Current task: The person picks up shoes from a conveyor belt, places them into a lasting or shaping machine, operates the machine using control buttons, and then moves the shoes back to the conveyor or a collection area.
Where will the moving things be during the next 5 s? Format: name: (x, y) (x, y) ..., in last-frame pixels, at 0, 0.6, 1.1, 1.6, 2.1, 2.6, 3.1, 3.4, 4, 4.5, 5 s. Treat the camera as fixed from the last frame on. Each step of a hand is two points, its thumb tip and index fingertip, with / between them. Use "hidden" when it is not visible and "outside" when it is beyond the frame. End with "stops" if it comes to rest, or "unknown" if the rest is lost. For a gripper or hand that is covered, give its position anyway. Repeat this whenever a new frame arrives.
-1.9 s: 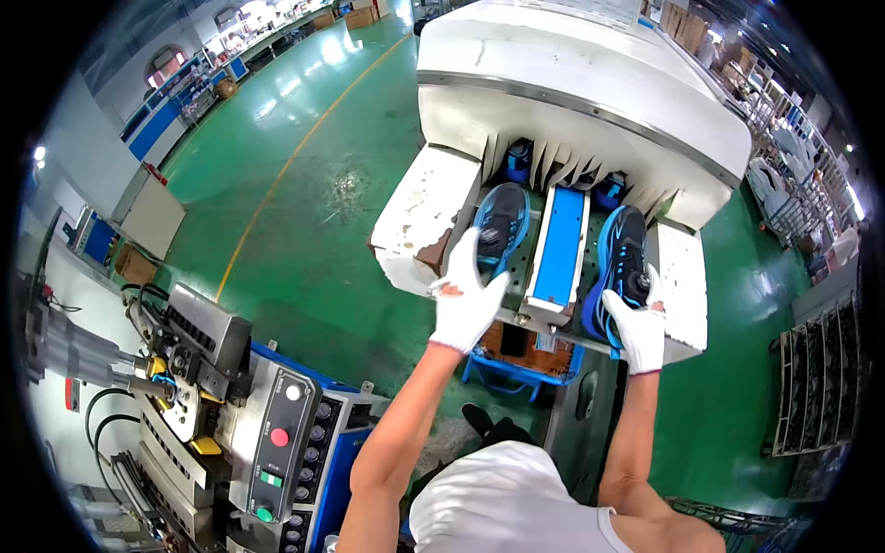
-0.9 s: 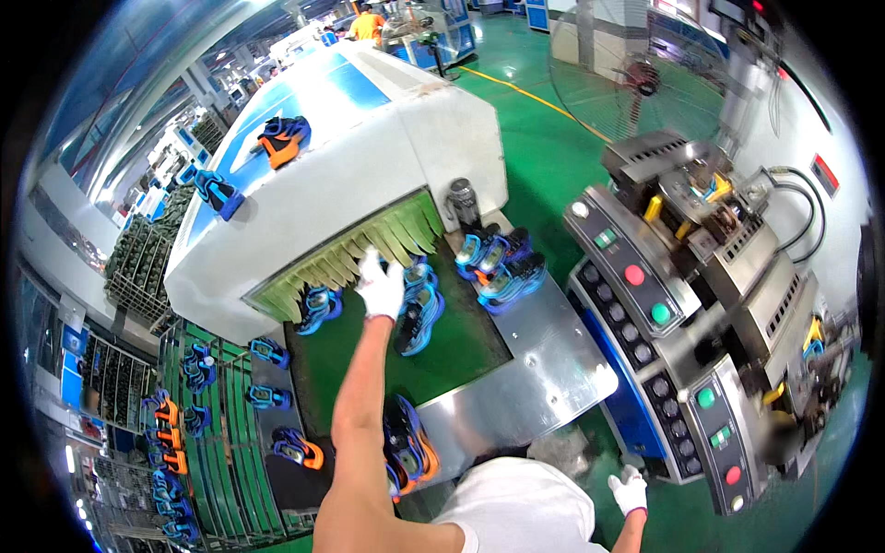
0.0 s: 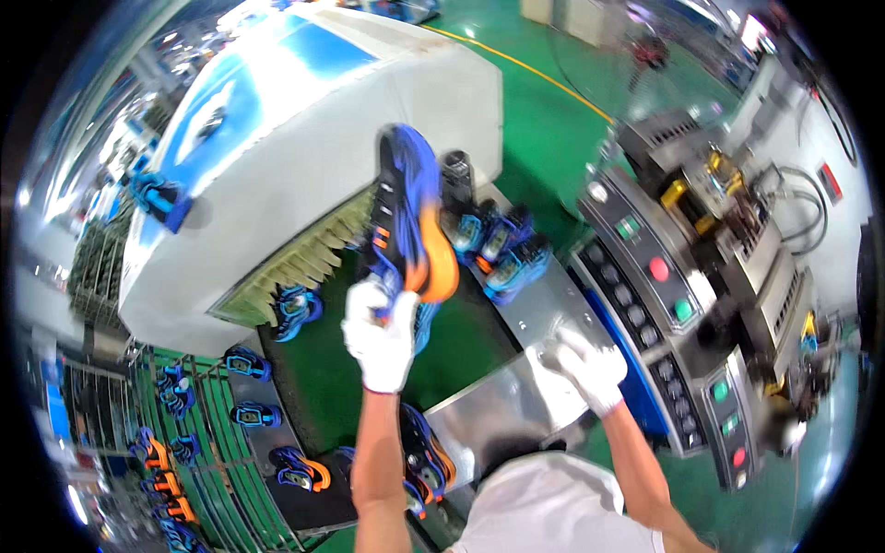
black, purple and orange sneaker: (408, 221) (632, 435) (628, 456) (632, 457) (617, 457) (635, 404) (607, 434) (622, 462) (598, 471) (566, 483) (588, 464)
left hand: (408, 292)/(385, 301) (622, 430)/(644, 407) (641, 405)/(632, 417) (628, 456)/(614, 447) (597, 488)/(584, 475) (494, 442)/(491, 433) (582, 463)/(572, 446) (592, 510)/(593, 488) (579, 517)/(566, 500) (542, 522)/(534, 514) (563, 509)/(557, 507)
right hand: (564, 359)/(563, 336) (647, 443)/(622, 437) (656, 454)/(625, 457) (642, 471)/(625, 465) (639, 475)/(624, 466) (652, 418)/(634, 418) (627, 444)/(617, 444) (651, 485)/(634, 454) (624, 484)/(609, 470) (592, 494)/(582, 483) (620, 471)/(604, 460)

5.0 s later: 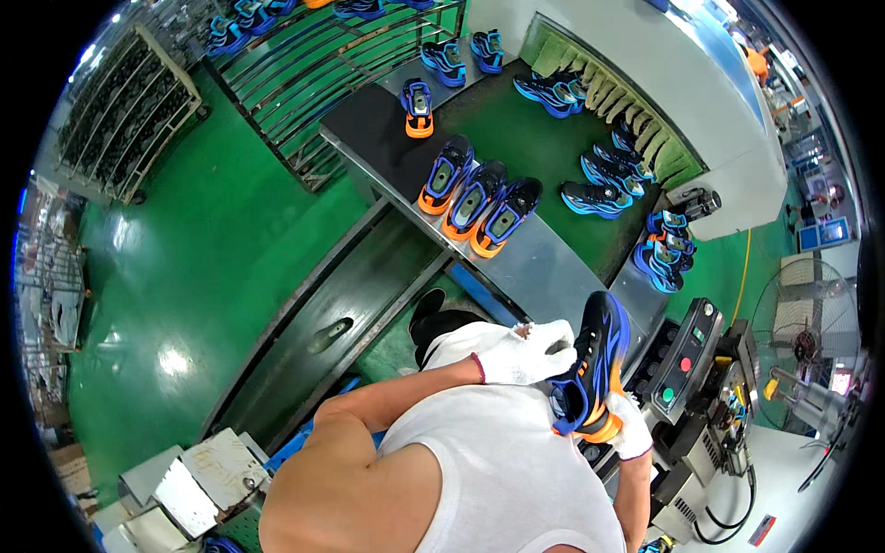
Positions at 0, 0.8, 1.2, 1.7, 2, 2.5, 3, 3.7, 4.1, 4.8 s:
black, purple and orange sneaker: (592, 368) (593, 377) (607, 371) (575, 344) (560, 305) (464, 174) (302, 226) (588, 359) (480, 550) outside
black, purple and orange sneaker: (445, 174) (445, 174) (445, 174) (447, 182) (446, 176) (457, 138) (453, 173) (576, 420) outside outside
left hand: (569, 356)/(563, 351) (567, 355)/(565, 350) (441, 180)/(447, 164) (455, 177)/(462, 179) (453, 172)/(459, 176) (442, 215)/(441, 201) (301, 257)/(294, 266) (539, 350)/(544, 337) (476, 509)/(491, 518) outside
right hand: (611, 396)/(597, 383) (625, 394)/(599, 388) (632, 383)/(594, 380) (603, 360)/(561, 347) (587, 324)/(562, 309) (475, 193)/(468, 198) (436, 182)/(467, 181) (560, 423)/(557, 424) outside outside

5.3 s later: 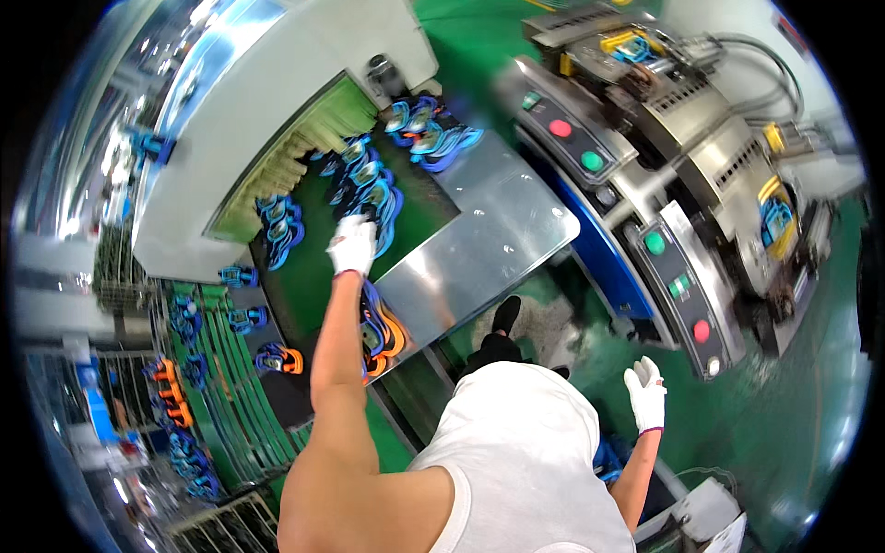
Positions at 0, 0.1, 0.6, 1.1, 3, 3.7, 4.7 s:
black and blue sneaker: (383, 221) (383, 221) (387, 215) (453, 162) (637, 73) (640, 24) (640, 24)
black and blue sneaker: (631, 50) (631, 50) (631, 50) (631, 50) (448, 253) (458, 228) (459, 245)
black and blue sneaker: (285, 243) (285, 243) (285, 243) (285, 243) (285, 243) (285, 243) (323, 237)
left hand: (378, 230)/(371, 226) (325, 253)/(317, 253) (385, 206)/(378, 217) (483, 174)/(481, 159) (461, 269)/(434, 264) (476, 243)/(451, 234) (320, 244)/(316, 241)
right hand: (630, 375)/(645, 359) (627, 353)/(643, 337) (569, 295)/(584, 278) (488, 206)/(490, 186) (628, 62)/(634, 65) (598, 176)/(611, 136) (471, 270)/(498, 245)

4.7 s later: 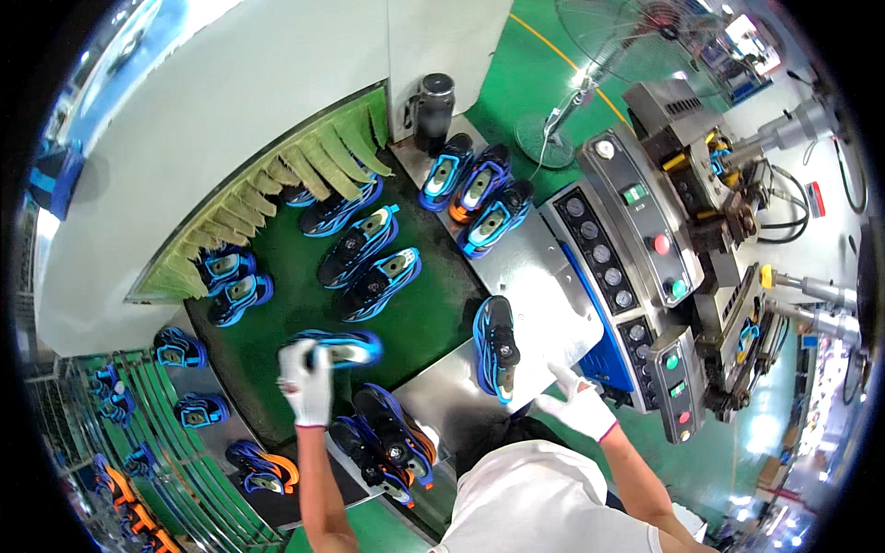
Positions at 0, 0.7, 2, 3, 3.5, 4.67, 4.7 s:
black and blue sneaker: (495, 348) (495, 348) (495, 348) (495, 348) (498, 326) (660, 523) (664, 531)
black and blue sneaker: (748, 336) (748, 336) (714, 350) (554, 331) (542, 318) outside outside
black and blue sneaker: (336, 350) (712, 416) (750, 335) (759, 336) stops
left hand: (322, 351)/(314, 345) (728, 365)/(745, 340) (702, 351)/(703, 325) (554, 358)/(533, 331) (514, 356)/(488, 335) (646, 518)/(661, 496) (650, 528)/(665, 509)
right hand: (540, 402)/(553, 367) (700, 440)/(704, 415) (756, 342)/(753, 345) (647, 356)/(673, 330) (537, 338)/(553, 333) outside outside

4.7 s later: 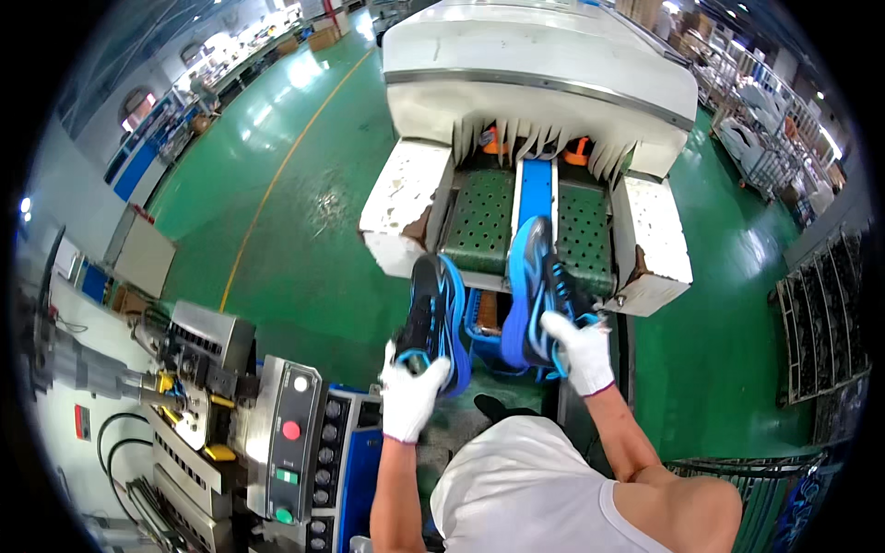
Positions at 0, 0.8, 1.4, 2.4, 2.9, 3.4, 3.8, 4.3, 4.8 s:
black and blue sneaker: (170, 541) (170, 541) (170, 541) (170, 541) (170, 541) (191, 524) (189, 531) outside outside
black and blue sneaker: (433, 325) (499, 144) stops
black and blue sneaker: (541, 296) (590, 158) stops
black and blue sneaker: outside outside outside outside (222, 514) (220, 502) (227, 506) (202, 540) (208, 501)
left hand: (446, 365)/(410, 342) (434, 397)/(427, 392) outside outside outside (207, 524)/(188, 525) (188, 527)/(178, 532) outside outside
right hand: (544, 325)/(551, 314) (465, 280)/(464, 266) (397, 457)/(383, 441) outside (240, 513)/(233, 504) (238, 505)/(234, 490) (240, 505)/(231, 486) (193, 536)/(188, 529) (204, 514)/(206, 510)

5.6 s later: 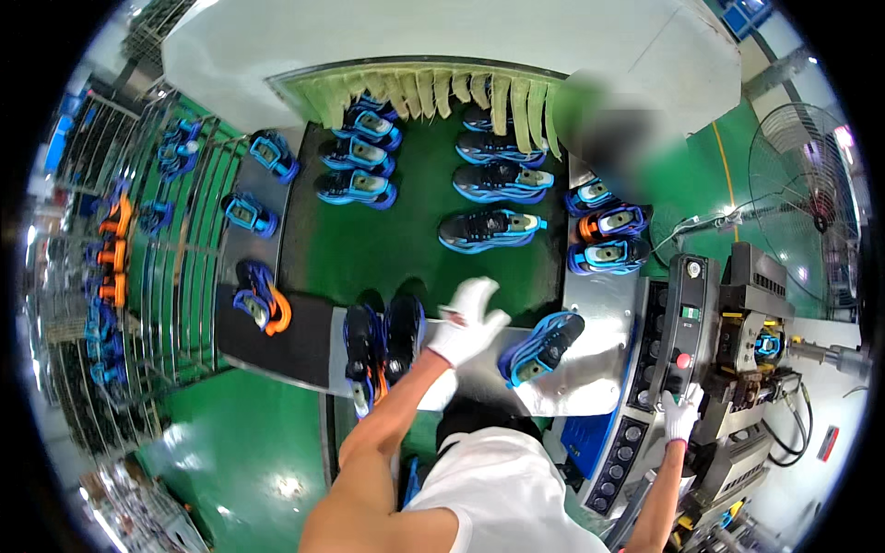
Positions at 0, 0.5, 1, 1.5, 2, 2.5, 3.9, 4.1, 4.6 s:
black and blue sneaker: (541, 347) (541, 347) (541, 347) (541, 347) (541, 347) (541, 347) (541, 347) (554, 342) (577, 412)
black and blue sneaker: (718, 523) (718, 523) (718, 523) (718, 523) (700, 505) (701, 512) (592, 379) (595, 374) (599, 464)
black and blue sneaker: (355, 188) (365, 192) (526, 325) (654, 507) outside outside (702, 519) stops
left hand: (501, 315)/(488, 286) (359, 177)/(350, 169) (540, 332)/(537, 325) (703, 495)/(732, 489) (691, 504)/(708, 487) (704, 499)/(709, 488) (539, 390)/(544, 357) (531, 371)/(535, 337) (569, 418)/(571, 393)
right hand: (666, 397)/(698, 386) (585, 439)/(607, 428) (526, 386)/(555, 363) (637, 518)/(637, 497) outside outside (607, 435)/(638, 429) (552, 377)/(578, 381) (574, 450)/(570, 459)

